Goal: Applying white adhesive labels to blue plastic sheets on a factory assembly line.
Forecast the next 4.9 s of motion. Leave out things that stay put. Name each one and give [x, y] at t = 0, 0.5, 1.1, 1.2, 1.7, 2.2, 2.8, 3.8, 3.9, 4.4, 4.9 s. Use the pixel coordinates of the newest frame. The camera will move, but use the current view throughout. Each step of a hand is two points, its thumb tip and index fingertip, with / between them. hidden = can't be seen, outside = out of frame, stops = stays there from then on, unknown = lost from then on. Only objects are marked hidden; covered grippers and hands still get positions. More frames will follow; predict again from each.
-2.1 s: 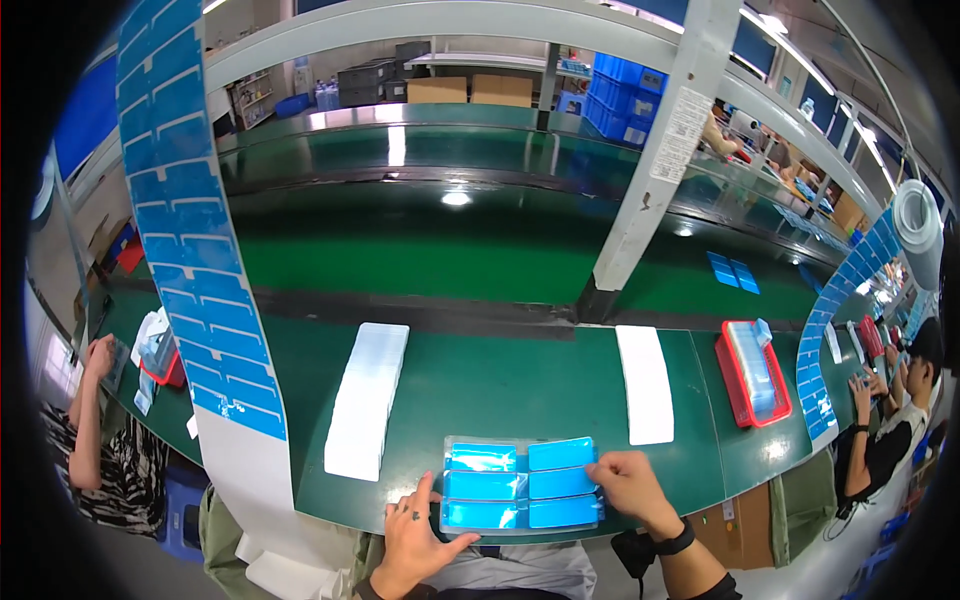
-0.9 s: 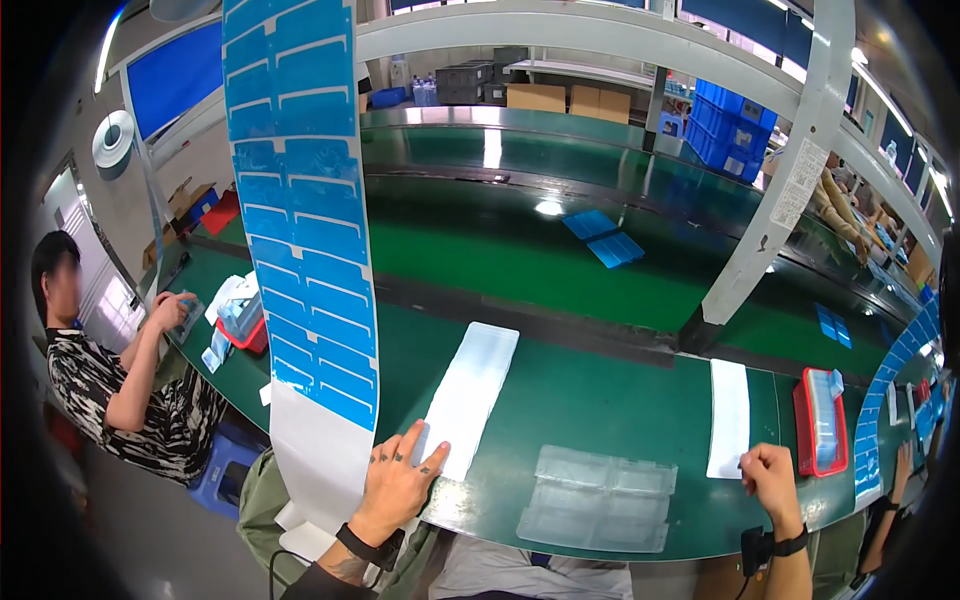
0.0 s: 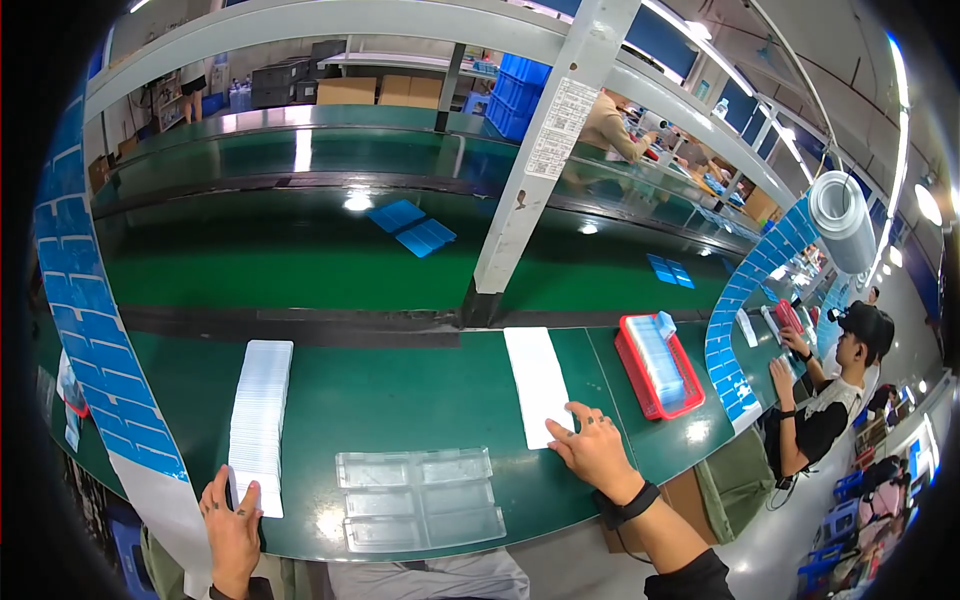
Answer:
small bunch of white labels: [252, 502] [251, 515] [369, 522] [389, 527] [377, 526] [397, 504] [390, 503] stops
small bunch of white labels: [549, 435] [553, 447] [469, 513] [461, 522] [481, 516] [440, 502] [446, 498] stops
left hand: [256, 519]/[253, 490] [248, 516]/[238, 510] [361, 521]/[368, 516] [377, 531]/[384, 515] [361, 528]/[374, 513] [391, 499]/[390, 490] [383, 534]/[386, 527] [406, 523]/[381, 485] [405, 521]/[382, 481] [425, 558]/[398, 509] [424, 556]/[398, 509]
right hand: [554, 446]/[550, 425] [553, 460]/[561, 451] [474, 509]/[474, 501] [470, 522]/[461, 515] [488, 504]/[490, 487] [452, 491]/[448, 488] [479, 534]/[476, 523] [448, 522]/[457, 482] [458, 516]/[465, 477] [455, 554]/[456, 511] [469, 570]/[471, 536]

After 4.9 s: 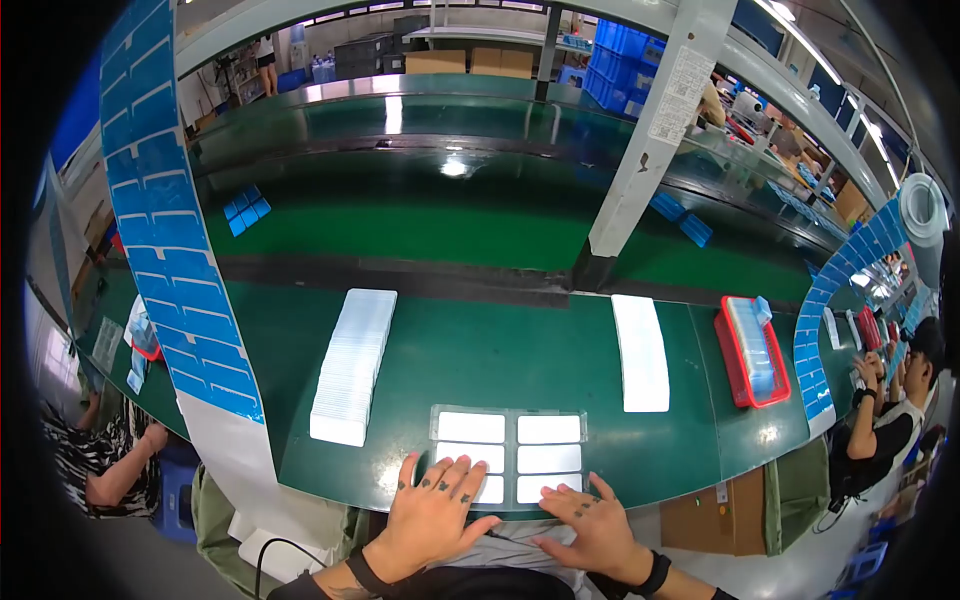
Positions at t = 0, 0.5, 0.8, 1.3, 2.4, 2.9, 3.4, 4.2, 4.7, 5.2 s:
blue six-panel film sheet: hidden hidden hidden [304, 502] [456, 562] [443, 551] [509, 457] [511, 463] [518, 461] [504, 459]
long backing strip of blue films: [165, 240] [165, 240] [189, 186] [109, 313] [161, 251] stops
left hand: [496, 521]/[479, 468] [470, 532]/[454, 492] [197, 402]/[167, 384] [322, 582]/[316, 570] outside/[485, 546] [401, 505]/[417, 470] [399, 434]/[405, 425] [432, 438]/[430, 434] [430, 496]/[431, 496] [420, 500]/[419, 496]
right hand: [537, 540]/[547, 504] [597, 518]/[598, 495] [575, 532]/[574, 519] outside/[305, 575] outside [545, 558]/[544, 548] [587, 463]/[574, 440] [595, 466]/[583, 445] [590, 461]/[584, 443] [585, 439]/[586, 431]

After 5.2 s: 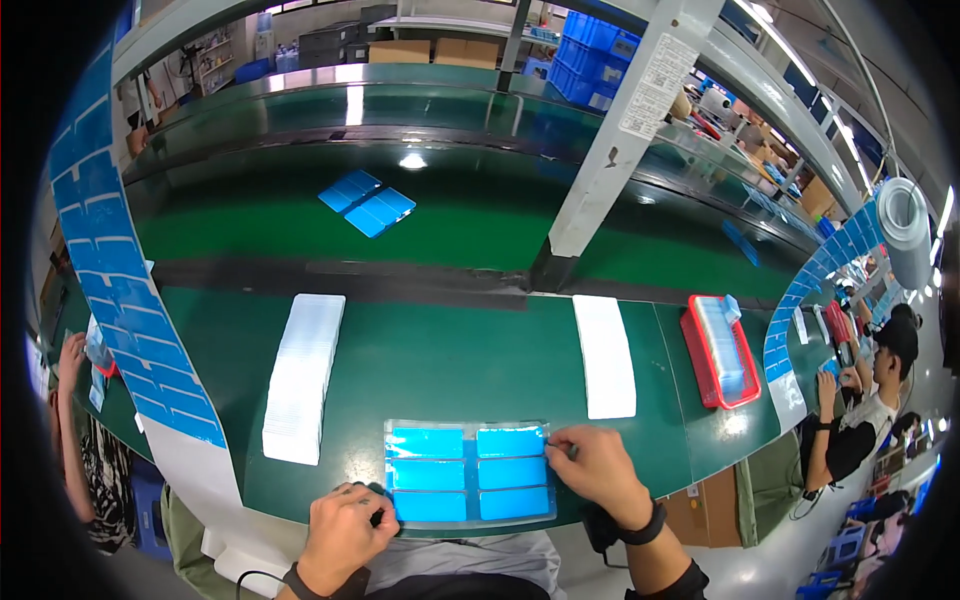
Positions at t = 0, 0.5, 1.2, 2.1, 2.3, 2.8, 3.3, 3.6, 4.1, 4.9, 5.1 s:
left hand: [386, 516]/[384, 512] [384, 514]/[382, 514] [415, 504]/[420, 479] [421, 533]/[371, 464] [421, 535]/[373, 465] [433, 444]/[431, 425] [436, 430]/[431, 422] [425, 424]/[422, 423] [415, 474]/[417, 465] [448, 510]/[442, 479] [427, 490]/[425, 464]
right hand: [553, 450]/[554, 441] [555, 502]/[557, 501] [537, 500]/[524, 478] [545, 467]/[557, 486] [507, 469]/[525, 488] [502, 463]/[521, 485] [488, 469]/[508, 491] [489, 469]/[509, 492] [509, 460]/[530, 482] unknown

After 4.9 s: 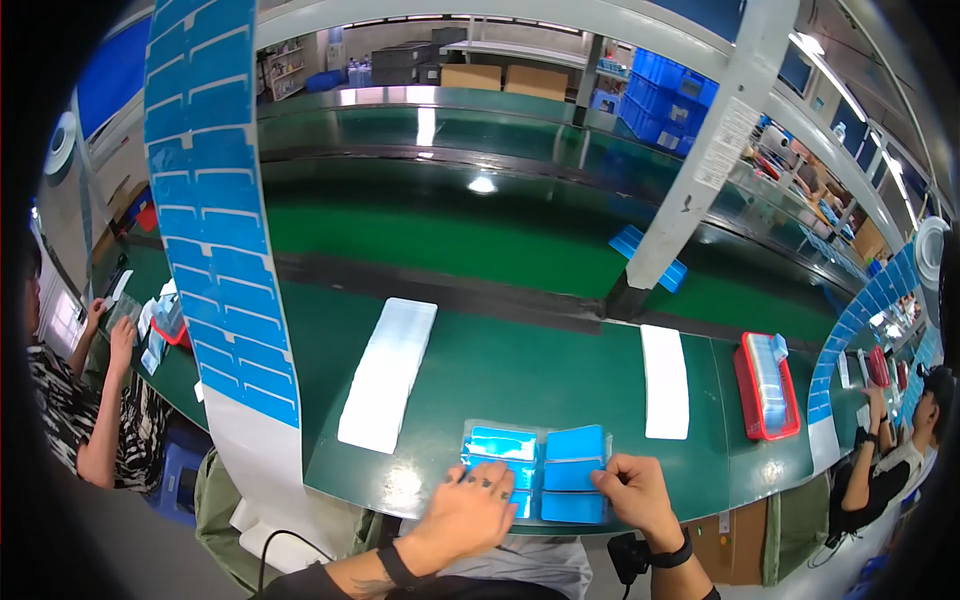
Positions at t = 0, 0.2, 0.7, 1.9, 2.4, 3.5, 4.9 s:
blue six-panel film sheet: [538, 476] [541, 477] [539, 477] [707, 265] stops
small bunch of white labels: hidden hidden hidden hidden [357, 454] [398, 463] [513, 477]
small bunch of white labels: hidden hidden hidden hidden [662, 427] [646, 468] [553, 479]
left hand: [511, 505]/[510, 476] [495, 486]/[497, 461] [502, 466]/[498, 455] [375, 456]/[382, 434] [353, 468]/[359, 444] [382, 447]/[415, 457] [505, 467]/[508, 458]

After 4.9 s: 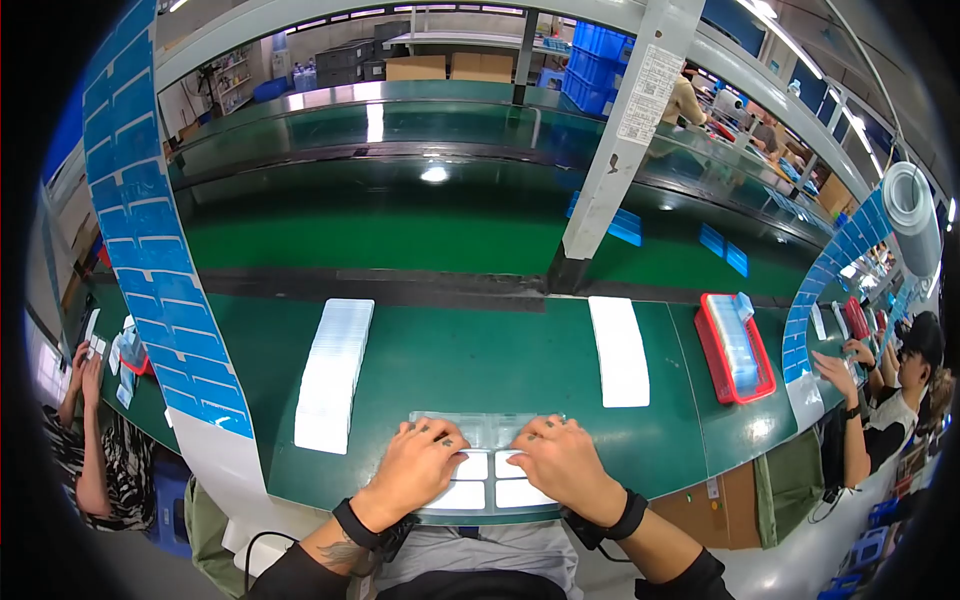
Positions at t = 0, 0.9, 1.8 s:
left hand: [459, 459]/[461, 449] [456, 468]/[459, 437] [472, 522]/[460, 474]
right hand: [513, 458]/[519, 451] [518, 470]/[521, 437] [509, 527]/[521, 479]

